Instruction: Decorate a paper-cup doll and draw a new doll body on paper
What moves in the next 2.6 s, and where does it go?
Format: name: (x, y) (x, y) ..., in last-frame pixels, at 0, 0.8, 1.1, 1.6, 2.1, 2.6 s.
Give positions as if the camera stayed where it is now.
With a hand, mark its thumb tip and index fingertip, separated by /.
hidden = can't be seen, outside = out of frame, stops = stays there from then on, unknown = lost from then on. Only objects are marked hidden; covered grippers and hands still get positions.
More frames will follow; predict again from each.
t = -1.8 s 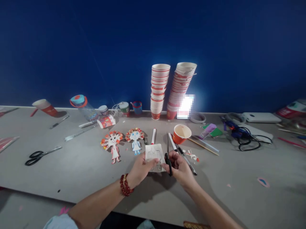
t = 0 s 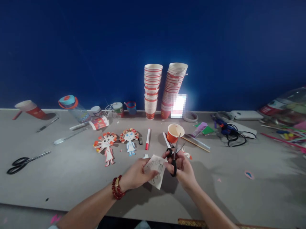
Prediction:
white paper with doll body drawing: (156, 170) (153, 154) (145, 154) (142, 149) (145, 149) (145, 148)
black-handled scissors: (174, 157) (172, 158) (169, 160) (161, 172) stops
left hand: (159, 171)/(160, 168) (157, 163)/(159, 170) (154, 158)/(155, 157) (150, 154)/(148, 161) (151, 157)/(150, 164) (151, 158)/(149, 166)
right hand: (162, 165)/(168, 157) (159, 165)/(168, 160) (158, 167)/(166, 163) (160, 180)/(165, 177) (157, 179)/(165, 177) (156, 179)/(164, 177)

